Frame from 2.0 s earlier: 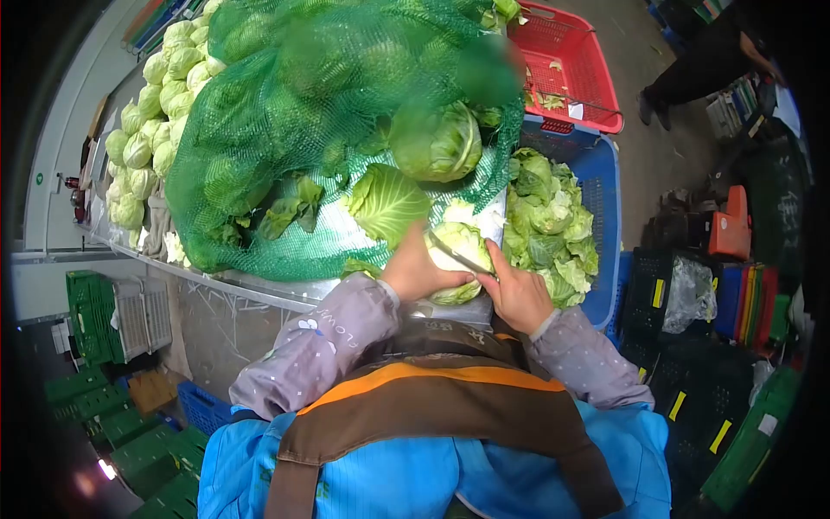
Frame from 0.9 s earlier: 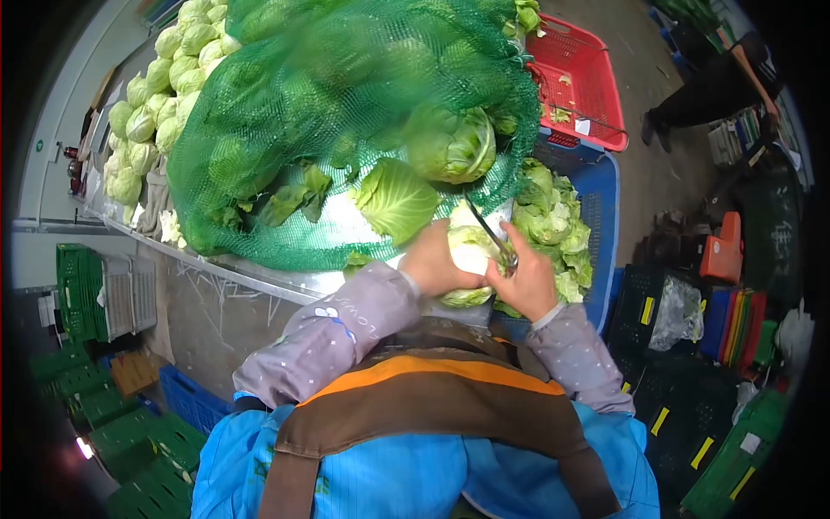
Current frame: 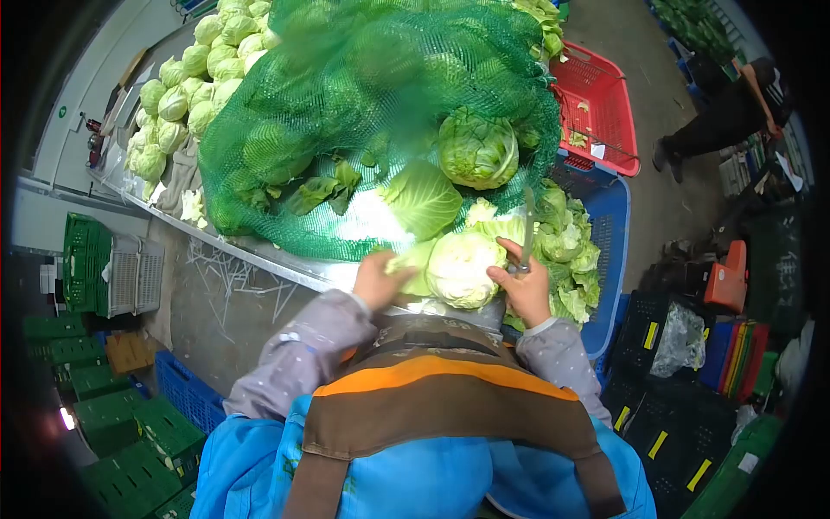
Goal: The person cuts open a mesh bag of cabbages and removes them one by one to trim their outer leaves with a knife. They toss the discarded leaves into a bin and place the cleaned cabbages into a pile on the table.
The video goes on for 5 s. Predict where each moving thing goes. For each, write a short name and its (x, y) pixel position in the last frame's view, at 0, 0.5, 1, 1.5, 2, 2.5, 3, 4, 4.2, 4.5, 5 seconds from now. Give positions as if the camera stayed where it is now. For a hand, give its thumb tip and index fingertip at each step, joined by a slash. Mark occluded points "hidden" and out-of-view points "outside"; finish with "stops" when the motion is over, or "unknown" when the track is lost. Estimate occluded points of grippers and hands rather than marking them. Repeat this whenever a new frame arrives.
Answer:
curved knife: (527, 236) (512, 223) (499, 257) (514, 266) (503, 271) (501, 251) (488, 269) (501, 334) (405, 337) (552, 360) (494, 405)
pale cabbage: (466, 269) (470, 270) (467, 268) (460, 265) (468, 267) (471, 276) (421, 279) (433, 293) (427, 303) (417, 326) (418, 363)
left hand: (415, 275)/(401, 254) (467, 303)/(460, 227) (470, 303)/(442, 228) (474, 297)/(428, 233) (478, 306)/(441, 235) (481, 313)/(450, 242) (426, 305)/(405, 239) (398, 273)/(427, 265) (399, 281)/(412, 274) (388, 307)/(420, 298) (394, 346)/(421, 335)
right hand: (489, 274)/(506, 239) (505, 256)/(504, 235) (485, 266)/(492, 249) (501, 273)/(518, 246) (503, 284)/(508, 266) (496, 278)/(505, 269) (487, 290)/(498, 285) (454, 338)/(475, 310) (422, 351)/(437, 326) (499, 342)/(523, 328) (450, 405)/(480, 375)

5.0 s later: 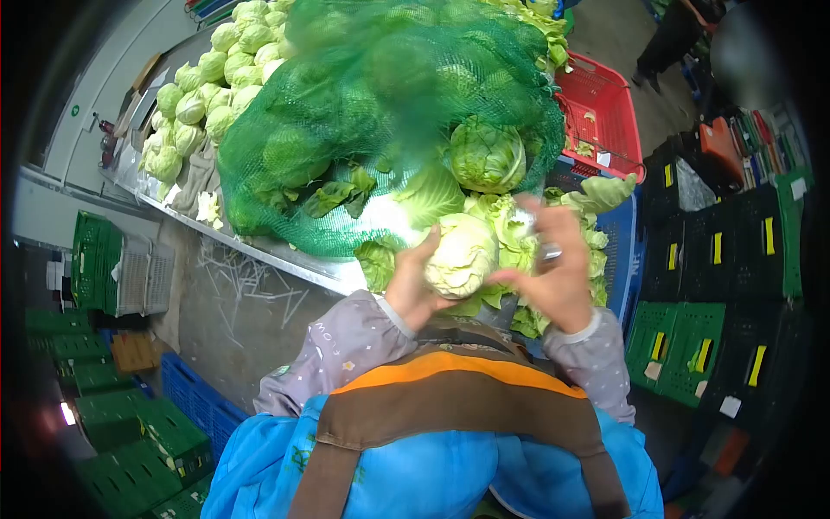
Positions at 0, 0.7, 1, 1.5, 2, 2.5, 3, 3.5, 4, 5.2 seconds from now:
curved knife: (547, 247) (523, 275) (505, 305) (514, 315) (531, 298) (563, 317) (565, 252) (412, 242) (449, 278) (447, 248)
pale cabbage: (459, 256) (485, 322) (491, 306) (494, 315) (499, 319) (459, 313) (446, 324) (343, 281) (366, 263) (390, 275)
left hand: (434, 227)/(457, 232) (479, 371)/(481, 287) (494, 336)/(478, 276) (498, 343)/(480, 287) (491, 347)/(481, 289) (466, 339)/(437, 298) (450, 355)/(425, 298) (333, 315)/(312, 244) (367, 305)/(349, 222) (385, 300)/(373, 242)
right hand: (504, 261)/(525, 214) (520, 294)/(496, 292) (516, 325)/(534, 294) (517, 328)/(526, 301) (525, 313)/(537, 297) (541, 319)/(558, 306) (543, 286)/(553, 271) (373, 310)/(388, 247) (428, 279)/(443, 246) (441, 265)/(454, 268)

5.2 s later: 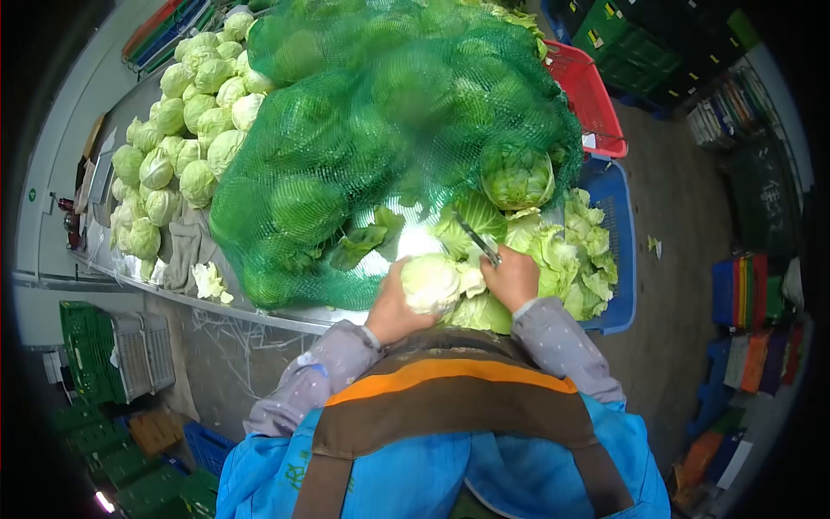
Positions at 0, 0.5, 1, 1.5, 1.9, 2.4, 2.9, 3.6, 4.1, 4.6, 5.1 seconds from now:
curved knife: (480, 243) (581, 248) (417, 240) (523, 215) (400, 267) (410, 269) (491, 232) (591, 184) (551, 252) (556, 283) (556, 291)
pale cabbage: (431, 284) (416, 278) (394, 240) (247, 219) (153, 174) hidden hidden hidden hidden hidden hidden
leafy green cabbage: (517, 176) (517, 176) (517, 176) (517, 176) (517, 176) (517, 176) (517, 176) (521, 196) (482, 281) (513, 267) (521, 263)
left hand: (432, 311)/(403, 256) (431, 299)/(393, 270) (402, 271)/(369, 238) (211, 241)/(246, 209) (129, 187)/(149, 174) (261, 233)/(279, 205) (345, 278)/(345, 267) (529, 212)/(498, 170) (498, 307)/(449, 258) (526, 300)/(496, 229) (531, 296)/(513, 224)
right hand: (479, 261)/(491, 260) (547, 245)/(551, 249) (420, 300)/(438, 256) (484, 246)/(484, 206) (385, 281)/(388, 263) (425, 296)/(417, 274) (563, 303)/(547, 279) (570, 207)/(569, 198) (518, 312)/(519, 261) (559, 301)/(563, 286) (559, 302)/(560, 288)

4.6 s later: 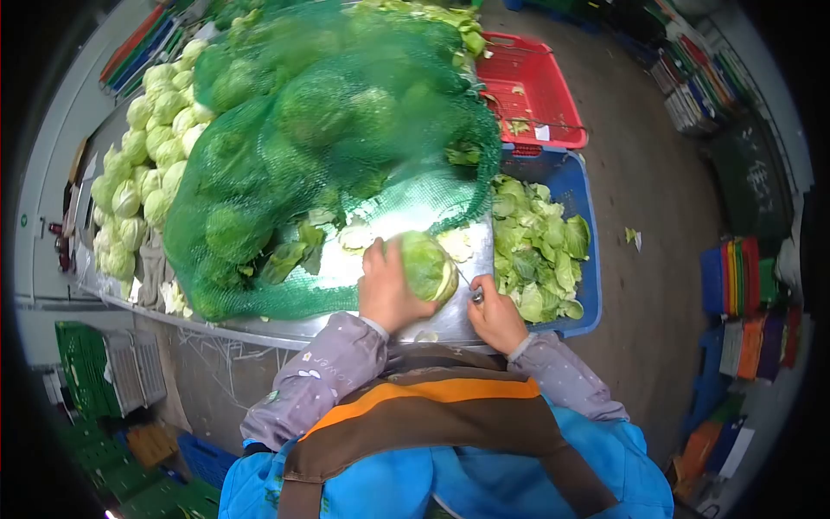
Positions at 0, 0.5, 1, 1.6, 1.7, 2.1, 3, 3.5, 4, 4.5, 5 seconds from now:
curved knife: (467, 284) (472, 291) (429, 258) (459, 202) (469, 234) (452, 243) (449, 240) (461, 235) (425, 248) (423, 233) (469, 235)
leafy green cabbage: (420, 270) (430, 265) (384, 305) (425, 286) (425, 291) (417, 288) (418, 285) (424, 301) (399, 301) (392, 298) (419, 295)
left hand: (432, 303)/(394, 236) (438, 298)/(413, 229) (391, 321)/(342, 287) (442, 293)/(377, 256) (428, 287)/(378, 267) (362, 265)/(359, 274) (433, 287)/(372, 244) (435, 312)/(394, 267) (362, 311)/(348, 312) (392, 299)/(360, 270) (358, 289)/(347, 287)
right hand: (471, 302)/(475, 287) (475, 302)/(478, 287) (424, 295)/(426, 296) (445, 237)/(458, 218) (451, 269)/(464, 238) (434, 295)/(444, 253) (458, 269)/(453, 270) (455, 242)/(457, 234) (414, 305)/(419, 257) (412, 294)/(411, 261) (448, 293)/(447, 258)

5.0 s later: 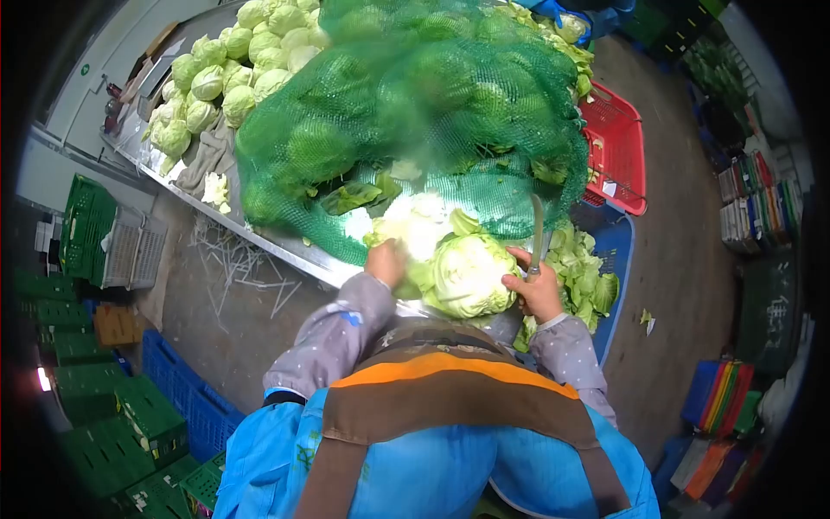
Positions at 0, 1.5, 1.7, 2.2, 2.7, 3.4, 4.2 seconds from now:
curved knife: (537, 239) (530, 263) (513, 286) (529, 305) (526, 249) (457, 213) (496, 201)
leafy green cabbage: (471, 275) (472, 271) (464, 257) (479, 259) (477, 270) (438, 265) (460, 258)
left hand: (412, 250)/(400, 245) (473, 295)/(465, 227) (469, 286)/(445, 219) (480, 294)/(466, 224) (477, 306)/(484, 235) (441, 288)/(431, 227) (432, 282)/(472, 215)
right hand: (501, 281)/(509, 252) (511, 271)/(525, 268) (505, 308)/(519, 300) (533, 291)/(525, 304) (500, 266)/(513, 236) (453, 236)/(454, 232) (480, 252)/(482, 223)

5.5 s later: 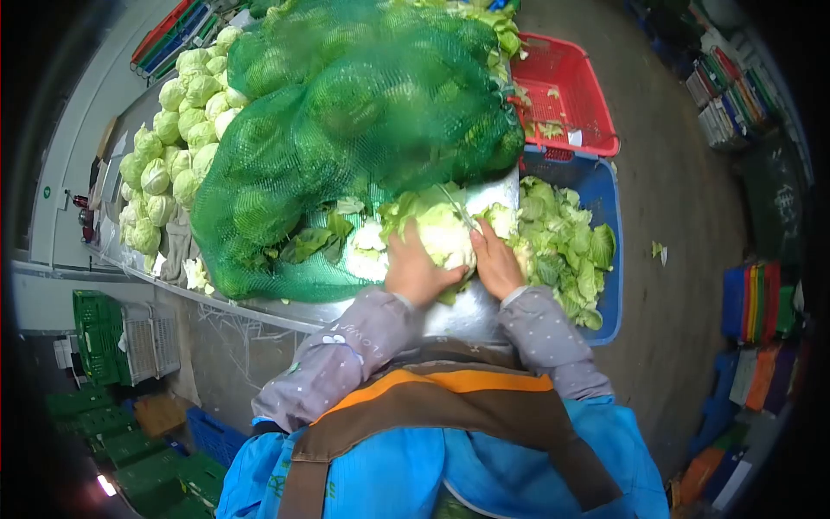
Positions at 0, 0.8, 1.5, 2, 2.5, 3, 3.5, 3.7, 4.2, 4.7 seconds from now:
curved knife: (464, 214) (476, 217) (482, 262) (515, 254) (445, 227) (414, 227) (475, 243) (457, 276) (434, 268) (458, 240)
leafy green cabbage: (440, 243) (443, 242) (387, 279) (409, 279) (414, 275) (371, 295) (374, 291) (418, 288) (418, 262) (422, 263)
left hand: (460, 274)/(409, 219) (461, 263)/(424, 206) (414, 302)/(368, 246) (436, 299)/(390, 241) (435, 304)/(392, 245) (377, 330)/(353, 266) (330, 282)/(365, 277) (391, 291)/(398, 297) (438, 291)/(391, 231) (429, 294)/(386, 232)
right hand: (474, 240)/(482, 220) (470, 228)/(475, 216) (461, 280)/(477, 247) (495, 285)/(484, 281) (427, 255)/(439, 244) (413, 262)/(418, 229) (449, 297)/(459, 256) (435, 309)/(443, 253) (456, 288)/(462, 254) (448, 256)/(463, 237)

